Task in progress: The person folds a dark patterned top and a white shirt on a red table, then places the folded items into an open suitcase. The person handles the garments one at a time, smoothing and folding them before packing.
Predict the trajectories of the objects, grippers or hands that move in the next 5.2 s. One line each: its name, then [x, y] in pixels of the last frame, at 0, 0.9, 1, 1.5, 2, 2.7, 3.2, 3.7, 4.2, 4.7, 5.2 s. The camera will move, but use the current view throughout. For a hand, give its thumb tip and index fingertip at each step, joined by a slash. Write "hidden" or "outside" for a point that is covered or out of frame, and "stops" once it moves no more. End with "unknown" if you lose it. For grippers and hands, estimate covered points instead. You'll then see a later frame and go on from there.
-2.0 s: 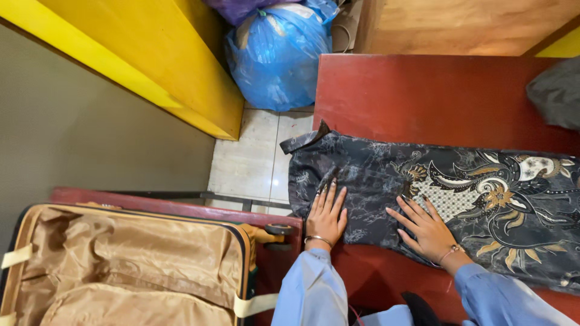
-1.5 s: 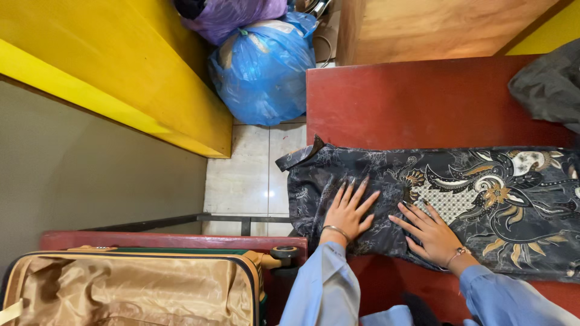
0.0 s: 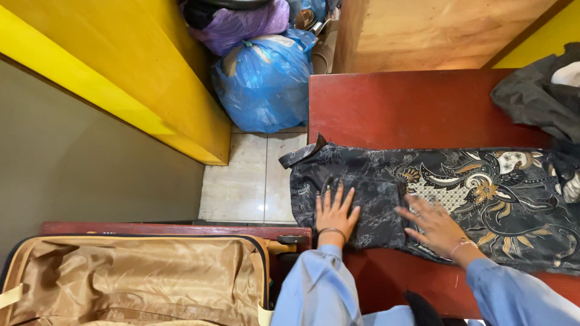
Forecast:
dark patterned batik top: [440, 201] [449, 199] [446, 197] [455, 200] [448, 204] [438, 207] [437, 207] [443, 204] [451, 204] [456, 206] [460, 210]
left hand: [358, 210]/[353, 187] [352, 207]/[347, 184] [351, 208]/[347, 185] [384, 210]/[382, 189] [420, 227]/[421, 205] [425, 222]/[423, 200] [428, 220]/[427, 197] [445, 212]/[445, 190] [460, 211]/[457, 187] [420, 213]/[411, 192] [396, 224]/[382, 213]
right hand: [409, 229]/[399, 206] [477, 232]/[491, 209] [489, 235]/[508, 214] [473, 235]/[476, 211] [571, 200]/[575, 177] [549, 164]/[572, 162] [554, 159]/[577, 159] [534, 179]/[565, 165] [514, 185]/[530, 162] [515, 198]/[533, 171] [537, 228]/[561, 201]

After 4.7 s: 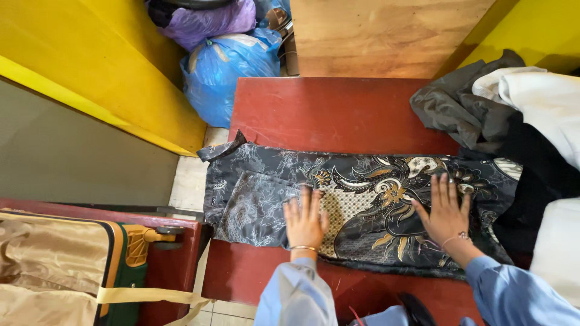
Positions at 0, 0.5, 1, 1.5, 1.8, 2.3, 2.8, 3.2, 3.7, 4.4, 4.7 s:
dark patterned batik top: [358, 206] [362, 211] [359, 208] [354, 210] [347, 211] [351, 200] [345, 203] [353, 206] [377, 201] [361, 208] [374, 208]
left hand: [324, 212]/[316, 191] [297, 221]/[286, 210] [305, 243]/[293, 227] [267, 226]/[263, 213] [249, 205]/[250, 199] [250, 220]/[224, 196] [261, 214]/[249, 194] [268, 206]/[262, 181] [316, 243]/[329, 221] [290, 250]/[300, 224] [303, 246]/[311, 224]
right hand: [415, 200]/[435, 173] [439, 232]/[465, 206] [429, 237]/[444, 210] [362, 240]/[377, 210] [299, 248]/[304, 214] [294, 250]/[298, 215] [281, 233]/[283, 211] [291, 226]/[296, 212] [322, 206]/[347, 193] [298, 195]/[316, 162] [336, 179]/[346, 164]

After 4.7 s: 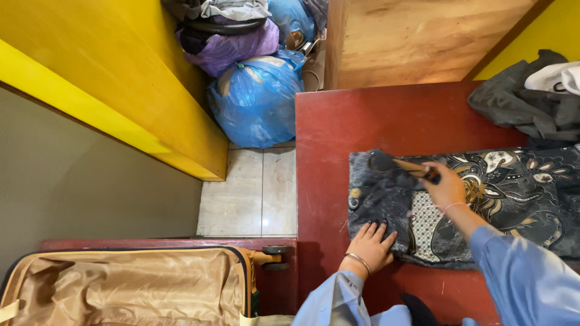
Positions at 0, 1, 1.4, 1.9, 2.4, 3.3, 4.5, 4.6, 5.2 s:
dark patterned batik top: [467, 208] [466, 207] [470, 206] [474, 205] [430, 204] [452, 203] [441, 193] [441, 194] [374, 174]
left hand: [391, 255]/[395, 232] [364, 217]/[348, 208] [370, 206]/[352, 204] [369, 200]/[368, 198] [338, 194]/[331, 188] [369, 178]/[373, 151] [401, 174]/[387, 163] [395, 177]/[383, 167] [337, 203]/[327, 211]
right hand: [416, 185]/[422, 169] [385, 237]/[407, 216] [408, 234]/[412, 216] [396, 223]/[415, 172] [353, 229]/[361, 177] [407, 199]/[407, 199] [408, 220]/[418, 218] [406, 220]/[413, 219] [384, 201]/[391, 192]

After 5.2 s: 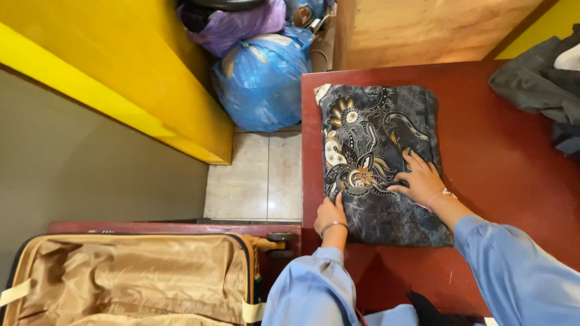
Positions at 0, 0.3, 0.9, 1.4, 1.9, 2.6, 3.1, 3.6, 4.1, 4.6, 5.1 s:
left hand: [341, 193]/[330, 202] [357, 216]/[328, 203] [351, 190]/[328, 178] [340, 184]/[328, 184] [371, 211]/[363, 185] [337, 198]/[325, 181] [338, 179]/[328, 183] [372, 191]/[363, 174] [361, 187]/[356, 184] stops
right hand: [389, 193]/[398, 183] [418, 208]/[429, 189] [433, 188]/[438, 183] [426, 183]/[430, 184] [404, 214]/[399, 189] [416, 208]/[421, 187] [434, 183]/[444, 182] [405, 196]/[409, 179] [409, 189]/[412, 183] [421, 189]/[422, 186] [423, 200]/[436, 197]

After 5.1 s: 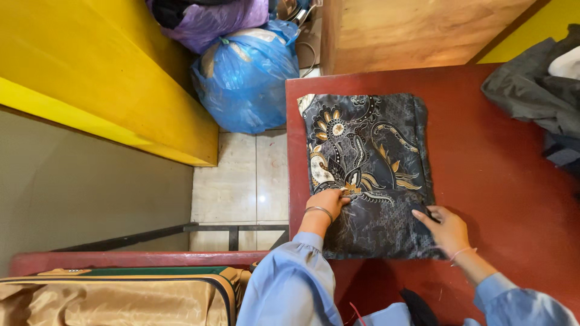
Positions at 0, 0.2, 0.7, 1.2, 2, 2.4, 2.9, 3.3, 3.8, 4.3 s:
left hand: [349, 199]/[342, 198] [350, 198]/[343, 196] [342, 188]/[328, 185] [338, 210]/[313, 208] [330, 200]/[319, 201] [352, 209]/[344, 198] [359, 202]/[357, 197] [363, 204]/[350, 204] [349, 222]/[351, 215] [360, 214]/[350, 212]
right hand: [416, 213]/[429, 208] [425, 210]/[422, 211] [409, 203]/[425, 193] [408, 213]/[428, 218] [416, 208]/[419, 211] [399, 214]/[408, 195] [395, 200]/[401, 201] [397, 203]/[414, 212] [405, 229]/[398, 215] [398, 213]/[403, 206]

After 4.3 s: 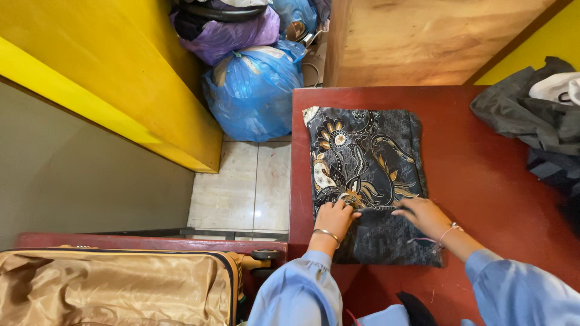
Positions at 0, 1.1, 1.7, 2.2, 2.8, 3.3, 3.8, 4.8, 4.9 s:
dark patterned batik top: [369, 185] [370, 186] [373, 189] [377, 207] [376, 190] [377, 191] [376, 195] [380, 184] [378, 179]
left hand: [359, 214]/[350, 213] [335, 227]/[339, 220] [327, 230]/[341, 215] [331, 256]/[341, 236] [334, 225]/[326, 223] [334, 230]/[329, 227] [328, 223]/[347, 205] [326, 202]/[327, 190] [317, 181]/[318, 180]
right hand: [395, 214]/[399, 209] [428, 221]/[406, 215] [443, 240]/[408, 217] [449, 252]/[430, 234] [437, 215]/[441, 229] [436, 217]/[436, 232] [446, 219]/[425, 197] [438, 195]/[436, 190] [440, 180]/[437, 184]

